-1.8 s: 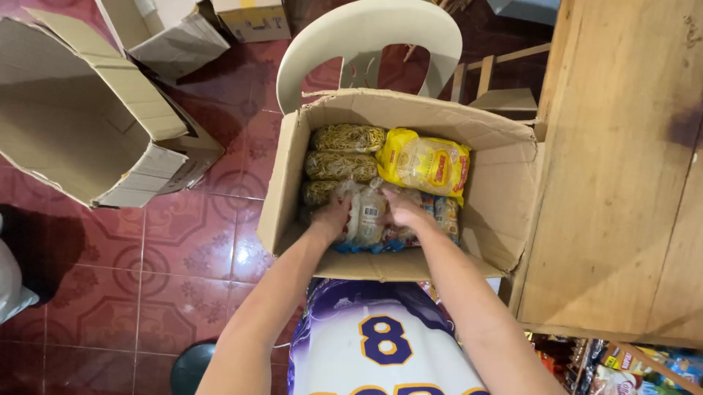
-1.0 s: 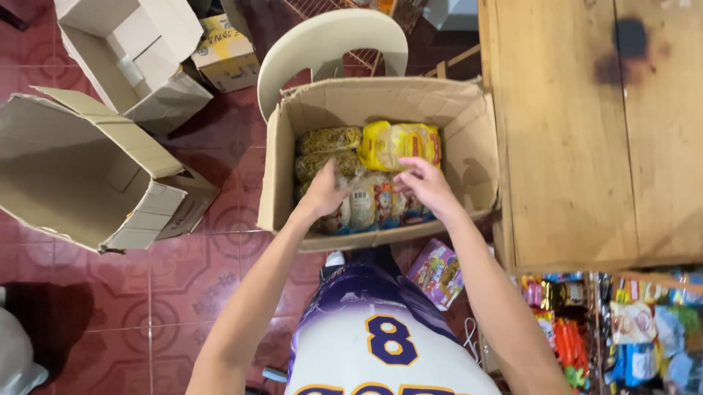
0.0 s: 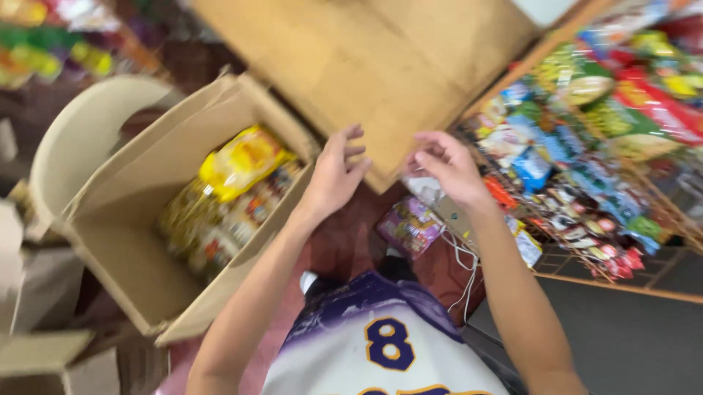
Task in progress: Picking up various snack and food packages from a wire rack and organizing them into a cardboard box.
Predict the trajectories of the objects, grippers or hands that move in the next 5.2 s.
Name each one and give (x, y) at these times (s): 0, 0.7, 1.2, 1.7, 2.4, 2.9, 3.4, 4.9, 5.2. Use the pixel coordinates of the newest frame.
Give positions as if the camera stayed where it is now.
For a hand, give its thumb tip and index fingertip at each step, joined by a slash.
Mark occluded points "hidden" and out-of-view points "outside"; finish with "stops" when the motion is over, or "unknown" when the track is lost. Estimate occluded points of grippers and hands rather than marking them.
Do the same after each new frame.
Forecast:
clear noodle pack with blue top and red print: hidden (579, 48) (579, 48) (608, 51) (580, 59) (457, 95) (327, 167) (192, 278) (184, 282)
blue-tied noodle pack with yellow and red print: hidden hidden outside outside outside (580, 113) (362, 151) (193, 258) (199, 252)
left hand: (367, 161)/(356, 126) (617, 185)/(642, 156) outside (653, 89)/(679, 50) (638, 56)/(627, 43) (486, 76)/(460, 55) (330, 146)/(303, 122) (181, 252)/(153, 251) (203, 260)/(177, 252)
right hand: (419, 155)/(414, 139) (637, 184)/(635, 172) outside (655, 111)/outside outside (575, 98)/(550, 89) (372, 115)/(337, 121) (202, 250)/(215, 247) (201, 259)/(221, 239)

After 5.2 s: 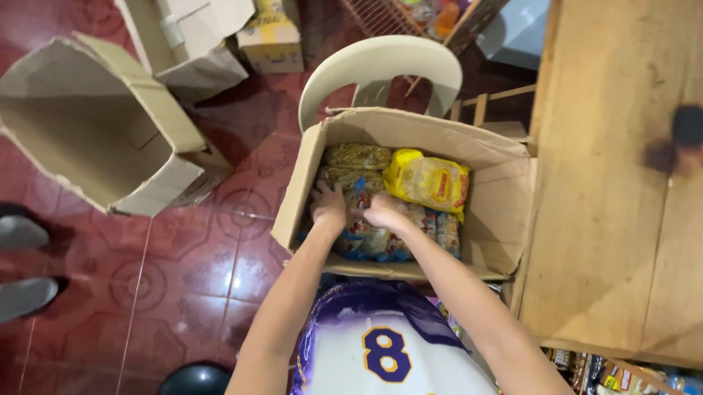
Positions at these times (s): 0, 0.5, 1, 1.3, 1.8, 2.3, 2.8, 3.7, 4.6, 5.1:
blue-tied noodle pack with yellow and red print: (358, 208) (348, 224) (349, 225) (350, 218) (350, 215) (352, 207) stops
left hand: (349, 211)/(336, 185) (336, 204)/(335, 197) (338, 206)/(348, 196) (341, 230)/(348, 194) (347, 239)/(347, 187) (381, 175)/(362, 143) (566, 278)/(579, 234) outside outside outside
right hand: (351, 212)/(373, 206) (344, 224)/(348, 213) (360, 220)/(366, 211) (381, 227)/(395, 231) (388, 221)/(409, 203) (449, 190)/(449, 190) (645, 292)/(623, 277) outside outside outside

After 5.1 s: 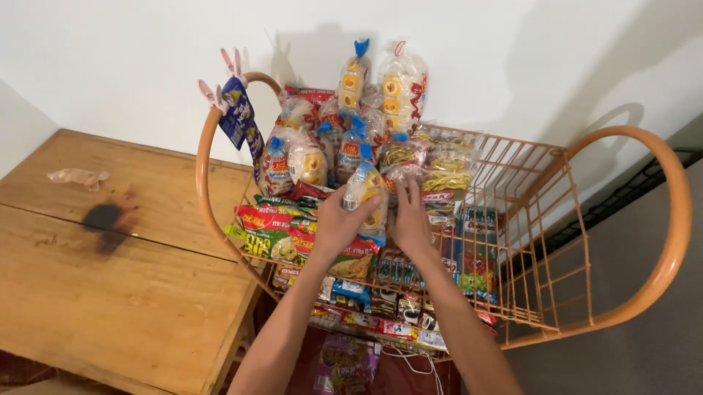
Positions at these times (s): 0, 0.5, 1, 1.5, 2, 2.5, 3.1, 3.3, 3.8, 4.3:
small blue-tied noodle pack with yellow label: (366, 200) (360, 203) (342, 211) (266, 259) outside outside outside outside outside outside
white noodle pack with red-orange label: (404, 182) (399, 193) (412, 201) (367, 272) outside outside outside outside outside outside
left hand: (378, 200)/(369, 188) (371, 207)/(361, 197) (353, 216)/(344, 205) (278, 264)/(278, 252) outside outside outside outside outside outside
right hand: (392, 211)/(398, 179) (394, 205)/(418, 186) (408, 212)/(421, 202) (395, 250)/(386, 249) (169, 359)/(172, 365) outside outside outside outside outside

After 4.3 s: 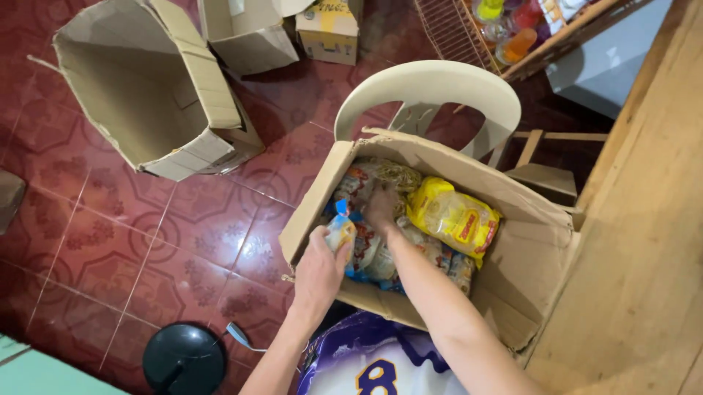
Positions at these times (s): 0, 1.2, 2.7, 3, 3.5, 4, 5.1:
small blue-tied noodle pack with yellow label: (339, 233) (387, 221) (378, 222) (372, 214) stops
white noodle pack with red-orange label: (354, 189) (351, 214) stops
left hand: (347, 244)/(325, 230) (371, 222)/(356, 201) (373, 235)/(373, 212) (376, 237)/(367, 209) (450, 264)/(452, 229) outside outside
right hand: (356, 201)/(378, 178) (395, 221)/(393, 215) (384, 236)/(390, 212) (385, 237)/(391, 218) (511, 293)/(514, 273) outside outside

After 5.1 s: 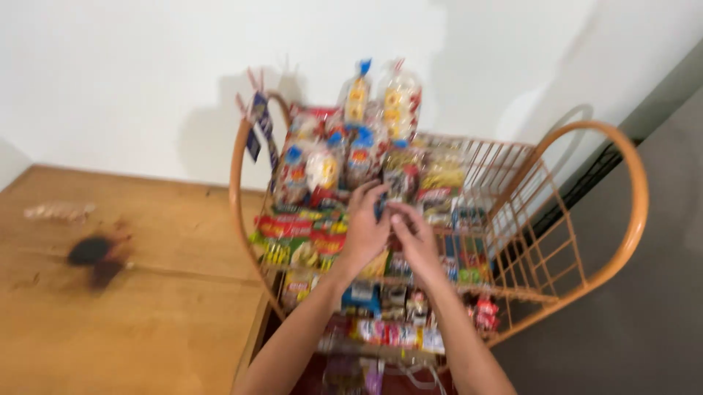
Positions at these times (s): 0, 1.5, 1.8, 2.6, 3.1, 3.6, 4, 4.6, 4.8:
slim blue-tied noodle pack: (357, 97) (359, 88) (360, 99) (241, 288) outside outside outside outside outside
large clear noodle pack with yellow label: (401, 106) (400, 104) (416, 121) (313, 251) outside outside outside outside outside
left hand: (386, 207)/(384, 186) (377, 126)/(362, 89) (378, 124)/(351, 93) (247, 284)/(221, 271) outside outside outside outside outside
right hand: (395, 217)/(389, 206) (396, 126)/(425, 106) (416, 137)/(427, 129) (339, 244)/(337, 237) (206, 361)/(205, 356) outside outside outside outside

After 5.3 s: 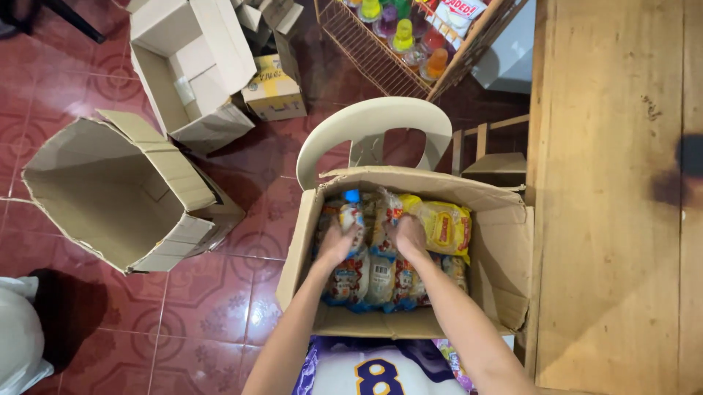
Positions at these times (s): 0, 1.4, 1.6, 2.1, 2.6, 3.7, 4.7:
slim blue-tied noodle pack: (350, 224) (352, 211) (353, 208) (360, 208) (362, 206) (352, 206) (359, 225)
large clear noodle pack with yellow label: (387, 223) (385, 208) (381, 205) (384, 205) (384, 203) (378, 207) (387, 228)
left hand: (357, 225)/(341, 217) (357, 224)/(345, 212) (358, 222)/(347, 210) (345, 219)/(344, 199) (342, 233)/(354, 200) (358, 234)/(349, 213) (436, 275)/(436, 260)
right hand: (383, 223)/(399, 228) (374, 221)/(383, 202) (377, 219)/(383, 201) (379, 219)/(386, 204) (379, 218)/(388, 201) (384, 218)/(400, 189) (491, 310)/(485, 297)

